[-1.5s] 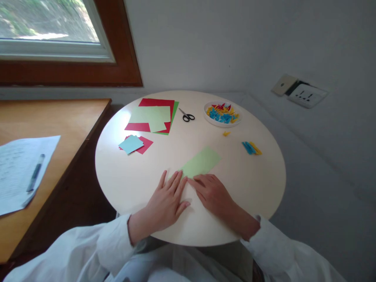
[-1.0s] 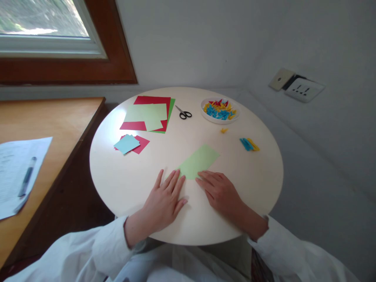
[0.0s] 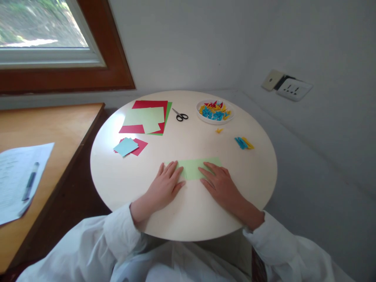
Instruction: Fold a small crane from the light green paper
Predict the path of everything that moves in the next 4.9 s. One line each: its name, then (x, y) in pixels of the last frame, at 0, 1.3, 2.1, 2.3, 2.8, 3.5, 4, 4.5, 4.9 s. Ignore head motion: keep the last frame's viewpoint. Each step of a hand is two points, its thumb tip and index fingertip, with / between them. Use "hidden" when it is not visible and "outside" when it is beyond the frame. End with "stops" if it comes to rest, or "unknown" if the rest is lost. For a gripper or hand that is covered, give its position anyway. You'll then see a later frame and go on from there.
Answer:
light green paper strip: (196, 169) (196, 167) (192, 167) (189, 157) (192, 156) (198, 197) (192, 179) (183, 156) (184, 155)
left hand: (184, 182)/(183, 169) (182, 177)/(183, 159) (177, 174)/(178, 167) (176, 169)/(177, 167) (183, 169)/(184, 168) (175, 184)/(183, 175) (179, 178)/(182, 179) (181, 173)/(176, 181) (180, 172)/(177, 178)
right hand: (203, 178)/(199, 170) (204, 177)/(201, 168) (203, 177)/(199, 166) (207, 176)/(203, 169) (196, 172)/(196, 163) (199, 176)/(193, 178) (196, 172)/(192, 173) (192, 168)/(196, 172) (192, 169)/(200, 172)

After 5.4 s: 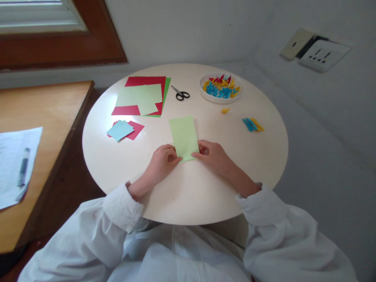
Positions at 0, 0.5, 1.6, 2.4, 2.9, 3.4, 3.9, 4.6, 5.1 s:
left hand: (180, 158)/(177, 163) (180, 158)/(177, 163) (180, 158)/(177, 162) (181, 159)/(177, 163) (180, 159)/(176, 161) (181, 159)/(188, 156) (179, 160)/(191, 160) stops
right hand: (194, 154)/(200, 155) (194, 154)/(198, 155) (194, 154)/(198, 156) (198, 155)/(193, 140) (197, 155)/(192, 140) (197, 154)/(192, 141) (197, 154)/(192, 142) (208, 156)/(198, 150) (206, 163)/(197, 159)

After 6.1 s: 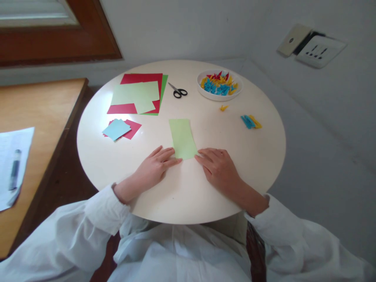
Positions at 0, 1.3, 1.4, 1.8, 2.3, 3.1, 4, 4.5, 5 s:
left hand: (161, 165)/(180, 160) (162, 166)/(179, 160) (162, 166)/(179, 161) (163, 166)/(180, 161) (162, 165)/(180, 161) (169, 162)/(183, 160) (169, 163)/(179, 162) (165, 164)/(178, 164) (161, 164)/(176, 164)
right hand: (201, 162)/(194, 159) (189, 159)/(198, 161) (189, 159)/(197, 160) (195, 158)/(202, 158) (203, 147)/(206, 151) (196, 162)/(189, 161) stops

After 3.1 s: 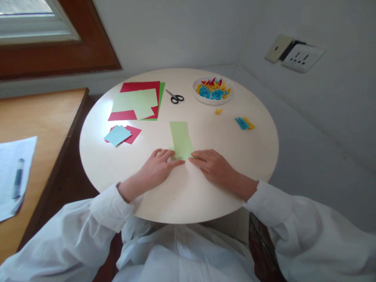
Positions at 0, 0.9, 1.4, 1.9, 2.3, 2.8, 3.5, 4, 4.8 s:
light green paper strip: (182, 140) (181, 141) (180, 141) (180, 142) (180, 142) (179, 143) (182, 142) (199, 158) (205, 156)
left hand: (170, 164)/(184, 162) (171, 166)/(180, 164) (167, 166)/(179, 166) (163, 166)/(177, 166) (165, 165)/(181, 163) (163, 168)/(180, 165) (162, 168)/(180, 163) (176, 171)/(181, 155) (192, 172)/(185, 163)
right hand: (196, 163)/(189, 162) (197, 163)/(190, 162) (197, 163)/(190, 162) (197, 163)/(189, 162) (198, 163)/(189, 162) (196, 156)/(188, 157) (186, 125)/(172, 122) (219, 162)/(213, 168) (219, 146)/(217, 139)

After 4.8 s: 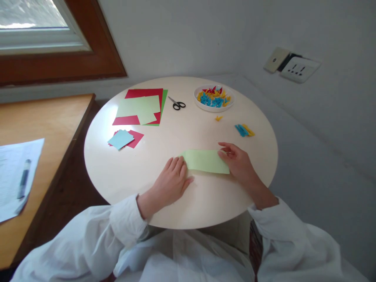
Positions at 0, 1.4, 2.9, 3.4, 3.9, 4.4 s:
light green paper strip: (205, 161) (205, 163) (206, 160) (210, 157) (172, 83) (153, 115)
left hand: (192, 178)/(185, 168) (173, 163)/(187, 151) (172, 164)/(185, 151) (172, 165)/(185, 150) (151, 137)/(151, 143) (145, 133)/(146, 142)
right hand: (219, 152)/(217, 145) (218, 158)/(212, 153) (222, 165)/(221, 152) (229, 158)/(225, 149) (188, 87)/(183, 82) (164, 113)/(166, 113)

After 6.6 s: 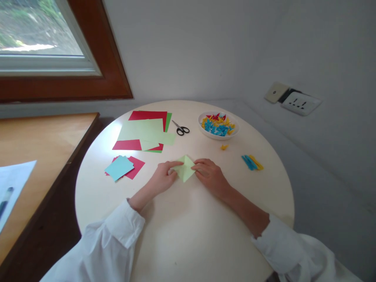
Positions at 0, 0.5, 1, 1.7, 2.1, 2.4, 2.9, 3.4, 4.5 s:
left hand: (173, 173)/(184, 166) (178, 176)/(182, 173) (181, 176)/(180, 186) (180, 176)/(178, 185) (180, 175)/(177, 185) (179, 176)/(179, 178) (179, 177)/(186, 169) stops
right hand: (198, 170)/(191, 171) (195, 174)/(190, 175) (195, 172)/(196, 179) (193, 171)/(196, 176) stops

